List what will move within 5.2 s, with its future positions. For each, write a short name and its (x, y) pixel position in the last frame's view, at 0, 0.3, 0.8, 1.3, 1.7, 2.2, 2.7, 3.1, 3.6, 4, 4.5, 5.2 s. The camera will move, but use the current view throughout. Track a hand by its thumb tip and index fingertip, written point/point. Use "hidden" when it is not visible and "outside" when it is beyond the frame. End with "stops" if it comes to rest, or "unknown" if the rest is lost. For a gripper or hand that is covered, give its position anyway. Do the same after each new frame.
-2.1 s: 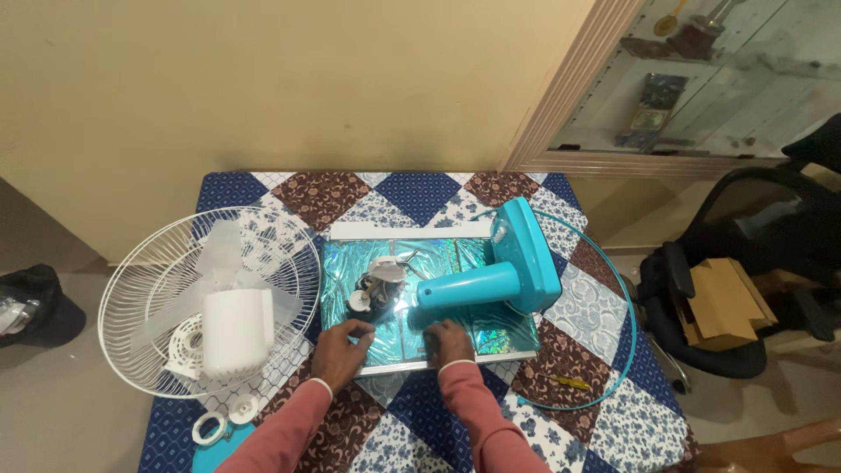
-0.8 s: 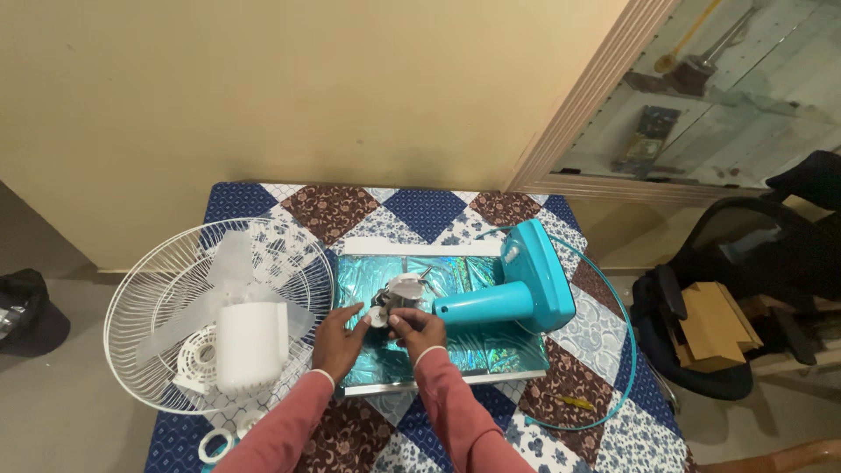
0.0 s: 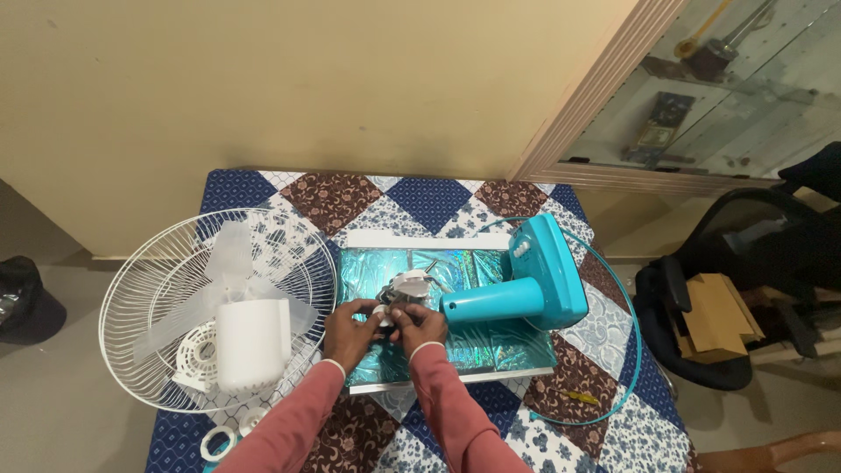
fan motor assembly: (402, 298) (400, 297) (402, 295) (401, 292) (402, 292) (401, 295) (402, 295) (404, 293) (404, 293) (402, 291) (424, 306) (546, 342)
left hand: (382, 315)/(379, 306) (381, 317)/(379, 305) (383, 321)/(381, 304) (382, 319)/(381, 304) (381, 317)/(381, 302) (385, 319)/(383, 304) (380, 319)/(381, 305) (383, 321)/(382, 305) (377, 320)/(380, 306) (379, 317)/(382, 305) (388, 316)/(371, 302) (561, 384)/(569, 378)
right hand: (395, 312)/(393, 309) (394, 312)/(393, 310) (390, 311)/(392, 305) (391, 322)/(395, 309) (390, 311)/(397, 308) (402, 317)/(405, 309) (389, 319)/(398, 312) (391, 315)/(403, 311) (393, 322)/(399, 309) (387, 314)/(396, 317) (461, 331)/(474, 343) (592, 411)/(588, 405)

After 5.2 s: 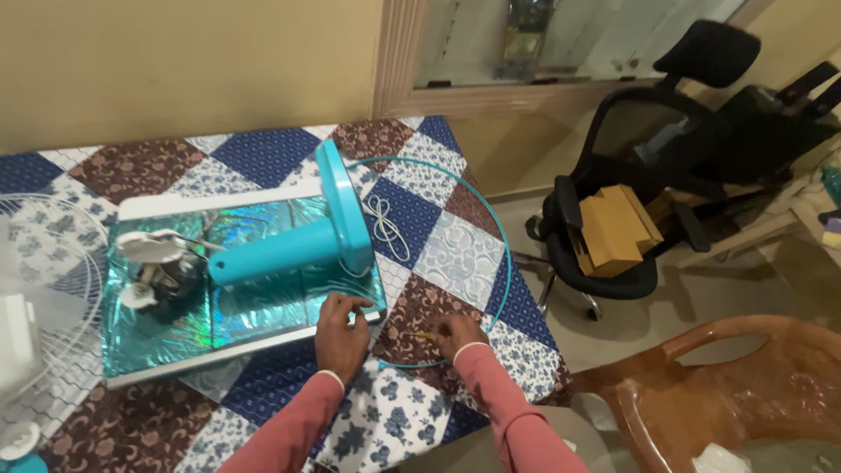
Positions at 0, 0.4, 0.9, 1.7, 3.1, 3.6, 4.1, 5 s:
fan motor assembly: (160, 276) (160, 276) (160, 276) (141, 287) (130, 270) (156, 265) (146, 266) (147, 261)
small yellow screwdriver: (430, 335) (436, 320) (405, 299) (226, 286) (221, 271) (207, 269) (211, 270) (217, 265)
left hand: (360, 313)/(368, 305) (383, 313)/(390, 303) (356, 307)/(364, 295) (220, 309)/(192, 273) (231, 292)/(224, 269) (241, 291)/(230, 270) stops
right hand: (438, 337)/(436, 332) (454, 348)/(446, 336) (418, 311)/(408, 297) (237, 287)/(222, 274) (232, 275)/(228, 261) (230, 277)/(215, 271) (225, 272)/(231, 266) (235, 272)/(237, 257)

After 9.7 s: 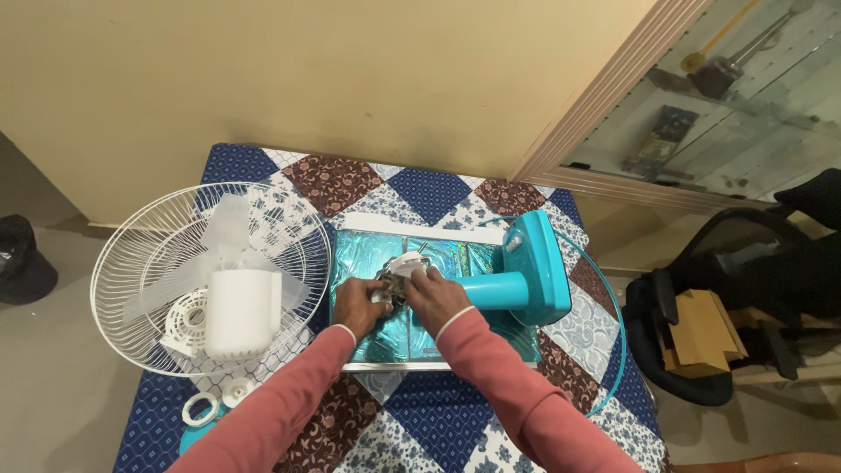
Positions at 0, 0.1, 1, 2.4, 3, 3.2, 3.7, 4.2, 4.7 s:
right hand: (418, 298)/(414, 290) (417, 302)/(412, 292) (409, 300)/(420, 294) (409, 299)/(425, 293) (415, 297)/(413, 288) (403, 294)/(419, 309) (409, 289)/(424, 299) (412, 291)/(411, 285) (415, 296)/(408, 291)

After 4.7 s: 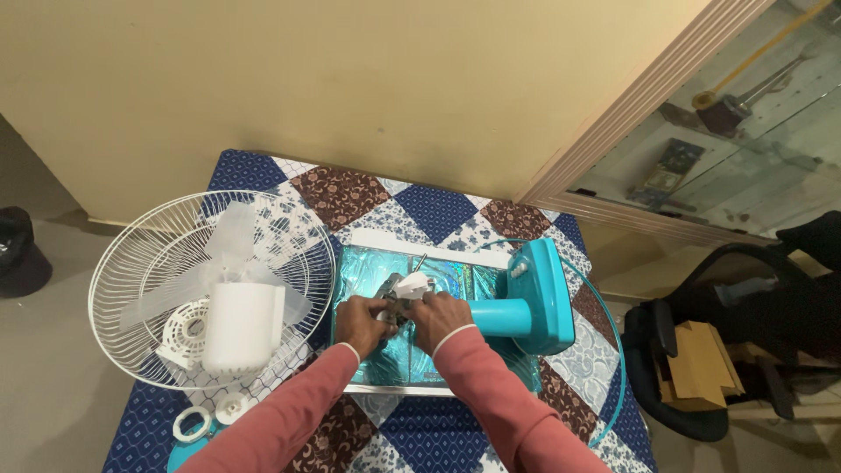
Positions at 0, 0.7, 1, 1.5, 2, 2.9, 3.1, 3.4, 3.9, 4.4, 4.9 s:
small yellow screwdriver: hidden hidden hidden hidden (409, 310) (410, 314) (411, 315) (435, 341) (496, 405) (536, 443) (555, 441)
left hand: (393, 329)/(390, 305) (393, 328)/(390, 304) (394, 328)/(391, 302) (394, 327)/(392, 301) (395, 327)/(392, 301) (392, 325)/(389, 301) (392, 326)/(392, 301) (392, 316)/(388, 295) (380, 311)/(375, 292) (382, 309)/(377, 299) (375, 326)/(363, 307)
right hand: (419, 320)/(412, 314) (415, 322)/(418, 311) (414, 322)/(413, 315) (407, 317)/(421, 320) (412, 321)/(424, 313) (410, 312)/(424, 319) (411, 314)/(414, 327) (438, 336)/(436, 347) (493, 400)/(491, 412) (525, 441)/(529, 436) (547, 436)/(544, 409)

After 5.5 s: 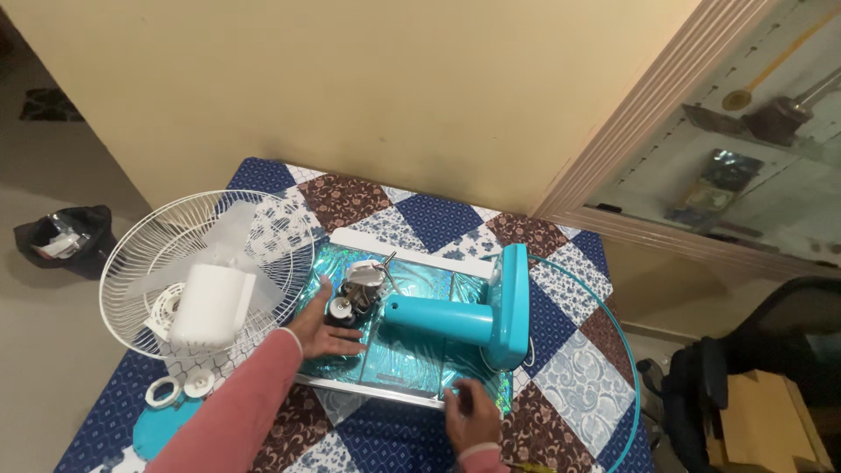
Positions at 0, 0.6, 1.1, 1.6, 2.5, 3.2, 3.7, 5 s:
teal fan stand with base: (488, 317) (497, 318) (506, 312) (507, 320) (502, 328) (504, 341) (486, 333) (491, 324)
fan motor assembly: (355, 296) (359, 296) (361, 316) (366, 316) (370, 325) (331, 329) (321, 328) (320, 330)
left hand: (322, 278)/(335, 298) (343, 278)/(357, 288) (353, 302)/(354, 310) (354, 293)/(355, 313) (385, 317)/(357, 329) (335, 295)/(331, 329) (325, 294)/(322, 328) (329, 296)/(320, 331)
right hand: (447, 391)/(457, 386) (462, 322)/(458, 324) (479, 325)/(485, 325) (479, 332)/(482, 336) (478, 349)/(478, 348) (463, 348)/(465, 343) (451, 346)/(452, 342) (358, 333)/(356, 312)

